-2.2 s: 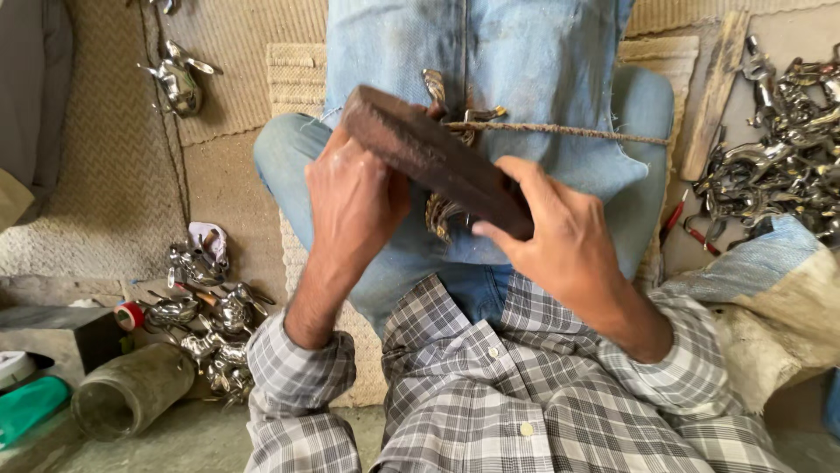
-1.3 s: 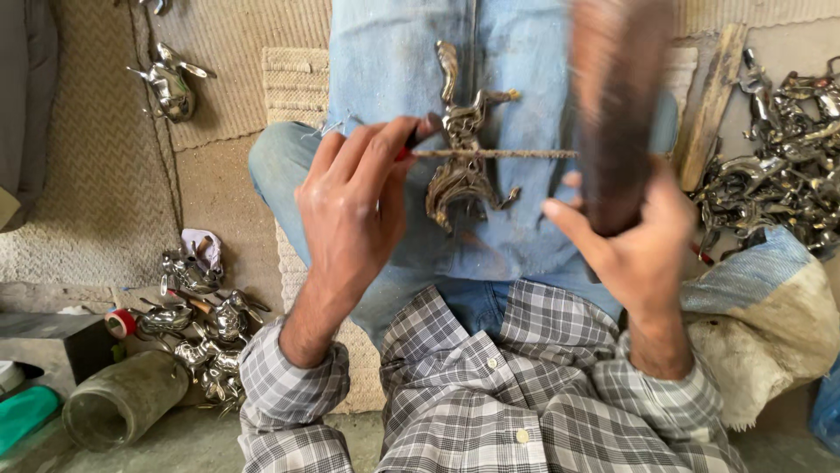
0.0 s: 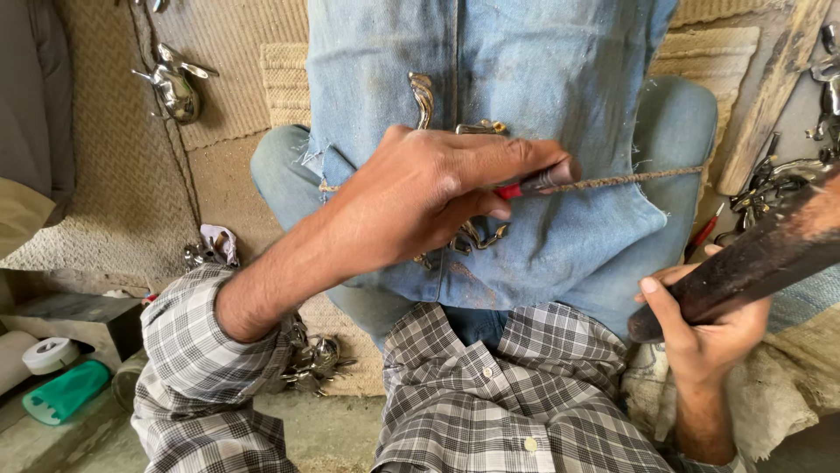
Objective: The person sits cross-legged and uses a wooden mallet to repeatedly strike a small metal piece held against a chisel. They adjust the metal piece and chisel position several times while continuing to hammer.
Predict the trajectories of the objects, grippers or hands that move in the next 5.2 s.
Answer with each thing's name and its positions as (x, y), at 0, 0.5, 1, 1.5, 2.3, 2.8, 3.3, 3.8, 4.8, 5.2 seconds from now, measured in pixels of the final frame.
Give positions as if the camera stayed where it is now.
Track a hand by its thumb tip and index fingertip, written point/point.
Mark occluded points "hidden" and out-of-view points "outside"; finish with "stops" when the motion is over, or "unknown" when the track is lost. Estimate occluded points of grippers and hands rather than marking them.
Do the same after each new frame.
dark wooden mallet: (748, 263) (757, 328) (661, 205) (690, 163) (781, 232) (753, 151) (791, 165) (633, 100) (728, 185) (730, 205)
small chisel with red band: (528, 184) (534, 192) (528, 188) (527, 180) (514, 184) (502, 179) (454, 170) (433, 175) (501, 187) (522, 205)
left hand: (514, 210)/(569, 147) (510, 207)/(580, 158) (508, 205)/(569, 148) (510, 202)/(563, 143) (496, 205)/(551, 136) (482, 198)/(525, 137) (459, 193)/(459, 144) (443, 191)/(422, 147) (486, 209)/(514, 158) (496, 215)/(548, 174)
right hand: (654, 278)/(713, 259) (718, 306)/(726, 301) (671, 265)/(709, 216) (669, 252)/(733, 151) (710, 239)/(732, 252) (681, 238)/(705, 231) (721, 213)/(733, 161) (700, 176)/(676, 110) (713, 252)/(749, 229) (646, 272)/(733, 218)

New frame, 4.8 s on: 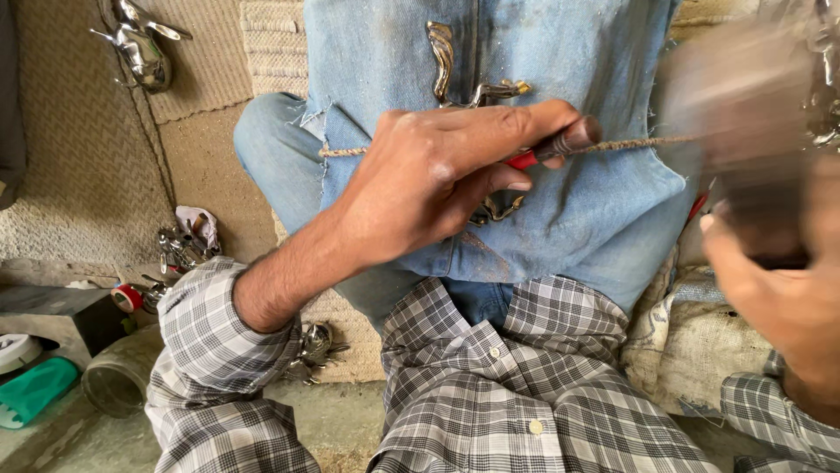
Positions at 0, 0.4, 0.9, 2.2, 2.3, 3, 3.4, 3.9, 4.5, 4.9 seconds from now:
dark wooden mallet: (748, 158) (755, 177) (694, 217) (761, 324) (767, 321) (755, 185) (664, 143) (637, 96) (677, 109) (785, 252)
small chisel with red band: (545, 150) (565, 171) (569, 198) (556, 232) (556, 229) (542, 182) (506, 152) (442, 154) (494, 150) (507, 162)
left hand: (522, 177)/(567, 115) (532, 184)/(600, 134) (499, 191)/(611, 175) (525, 232)/(605, 222) (524, 228)/(610, 215) (513, 193)/(570, 158) (487, 175)/(514, 112) (451, 176)/(439, 122) (490, 178)/(483, 124) (496, 186)/(515, 132)
right hand: (730, 227)/(770, 201) (662, 248)/(760, 189) (646, 269)/(733, 247) (693, 261)/(757, 276) (704, 260)/(759, 272) (667, 243)/(763, 185) (692, 219)/(714, 137) (700, 163)/(695, 139) (735, 170)/(726, 130) (769, 203)/(783, 209)

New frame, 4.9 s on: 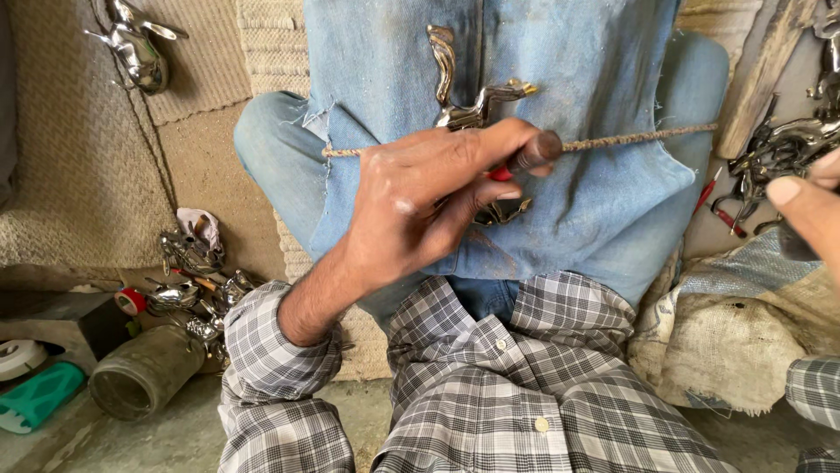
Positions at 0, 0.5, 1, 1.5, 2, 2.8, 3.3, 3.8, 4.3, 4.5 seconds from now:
dark wooden mallet: (795, 242) (776, 194) (745, 118) (695, 95) (811, 99) (714, 42) (613, 119) (657, 49) (627, 51) (621, 50)
small chisel with red band: (520, 160) (545, 187) (468, 130) (504, 127) (504, 156) (494, 154) (486, 172) (489, 163) (472, 154) (472, 149)
left hand: (508, 184)/(529, 129) (501, 201)/(555, 149) (488, 165)/(464, 100) (508, 152)/(504, 94) (503, 174)/(512, 128) (498, 171)/(504, 128) (495, 174)/(489, 144) (490, 181)/(497, 133) (487, 170)/(470, 118) (486, 172)/(469, 109)
right hand: (779, 193)/(793, 199) (753, 206)/(786, 181) (712, 189)/(809, 92) (715, 169)/(778, 82) (732, 161)/(756, 169) (747, 134)/(731, 93) (755, 144)/(700, 92) (771, 114)/(722, 64) (759, 120)/(678, 72) (758, 116)/(652, 73)

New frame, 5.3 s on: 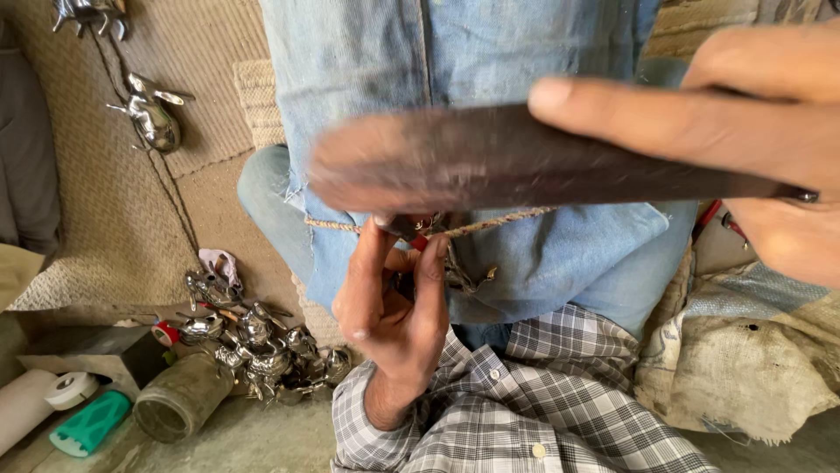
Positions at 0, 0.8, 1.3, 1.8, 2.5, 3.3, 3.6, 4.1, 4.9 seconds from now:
dark wooden mallet: (545, 158) (550, 163) (585, 132) (561, 171) (529, 210) (637, 177) (643, 187) (684, 224) (821, 215)
small chisel with red band: (407, 233) (383, 253) (418, 223) (422, 241) (444, 241) (470, 241) (492, 237) (529, 259) (456, 239)
left hand: (433, 242)/(374, 205) (416, 260)/(352, 221) (444, 235)/(406, 186) (445, 245)/(399, 205) (434, 266)/(390, 253) (471, 255)/(469, 217) (492, 254)/(501, 214) (474, 263)/(534, 233) (463, 251)/(460, 218)
right hand: (742, 177)/(590, 115) (740, 160)/(601, 140) (745, 148)/(640, 102) (675, 188)/(644, 143) (628, 204)/(686, 226) (747, 237)/(728, 161) (710, 257)/(703, 186) (691, 293)/(720, 258) (736, 252)/(754, 246)

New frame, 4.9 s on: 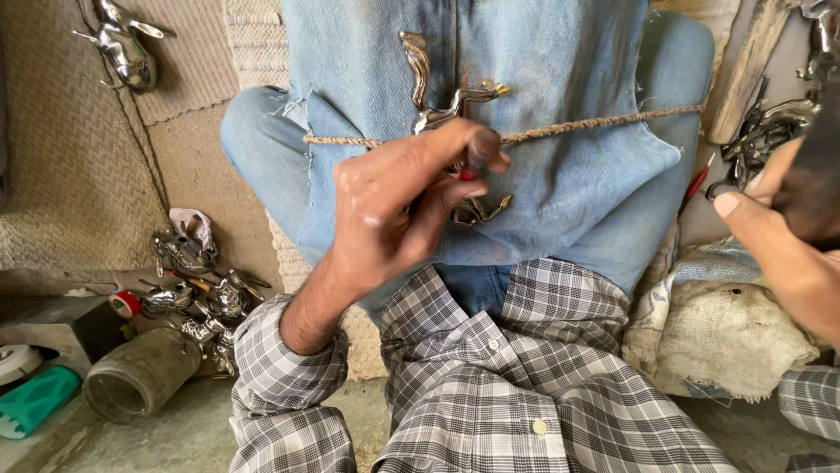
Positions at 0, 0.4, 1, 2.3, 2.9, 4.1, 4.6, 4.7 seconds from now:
dark wooden mallet: (814, 177) (639, 149) (579, 104) (520, 90) (549, 128) (593, 161) (682, 250) (650, 274)
small chisel with red band: (474, 158) (480, 186) (415, 176) hidden hidden (430, 191) (323, 183) (360, 183)
left hand: (478, 177)/(484, 125) (483, 196)/(502, 156) (435, 185)/(412, 144) (420, 200)/(374, 185) (429, 198)/(399, 178) (440, 203)/(423, 181) (335, 193)/(332, 161) (372, 183)/(365, 150)
right hand: (731, 217)/(747, 212) (747, 193)/(750, 154) (715, 178)/(685, 100) (754, 149)/(664, 117) (726, 169)/(648, 120) (736, 185)/(693, 145) (653, 243)/(672, 221) (640, 261)/(658, 239)

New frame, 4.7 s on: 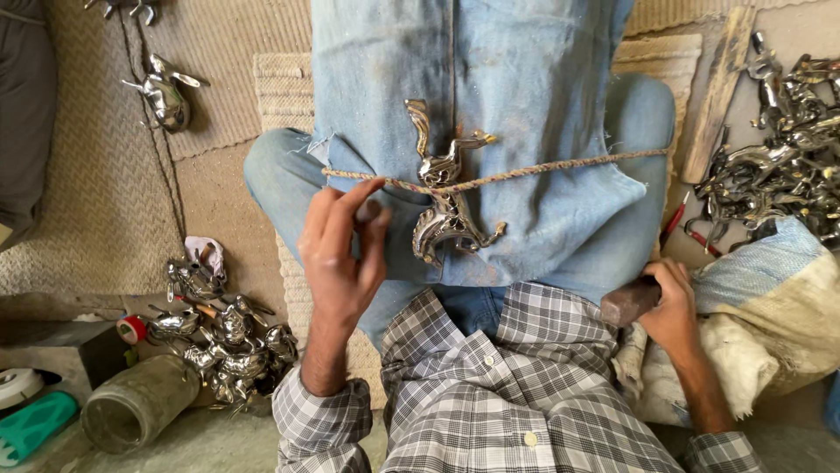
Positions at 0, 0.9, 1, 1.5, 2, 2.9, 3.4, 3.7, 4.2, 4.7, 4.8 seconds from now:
dark wooden mallet: (633, 300) (682, 302) stops
small chisel with red band: (367, 213) (390, 183) (377, 232) (407, 279) (516, 316) (439, 274) (290, 228) (315, 254) (456, 226) (463, 230) (461, 233)
shiny metal horse figurine: (445, 187) (445, 187) (445, 187) (441, 176) (505, 181) (476, 184) stops
thin twisted rope: (496, 177) (513, 142) (511, 166) (457, 274) (449, 251) (483, 270) (486, 204) (499, 185) (526, 178) stops
left hand: (378, 214)/(373, 184) (403, 187)/(390, 179) (395, 206)/(376, 222) (429, 254)/(416, 253) (544, 296)/(519, 248) (449, 258)/(439, 253) (311, 231)/(293, 221) (334, 230)/(325, 218) (451, 227)/(451, 203) (457, 224)/(460, 200) (461, 225)/(461, 202)
right hand: (629, 293)/(644, 272) (674, 11)/(667, 9) (649, 82)/(646, 64) (442, 224)/(442, 161) (500, 212)/(510, 121) (500, 257)/(505, 198) (660, 157)/(650, 149) (695, 71)/(695, 48) (695, 80)/(688, 50) (690, 96)/(649, 121) (687, 149)/(674, 139)

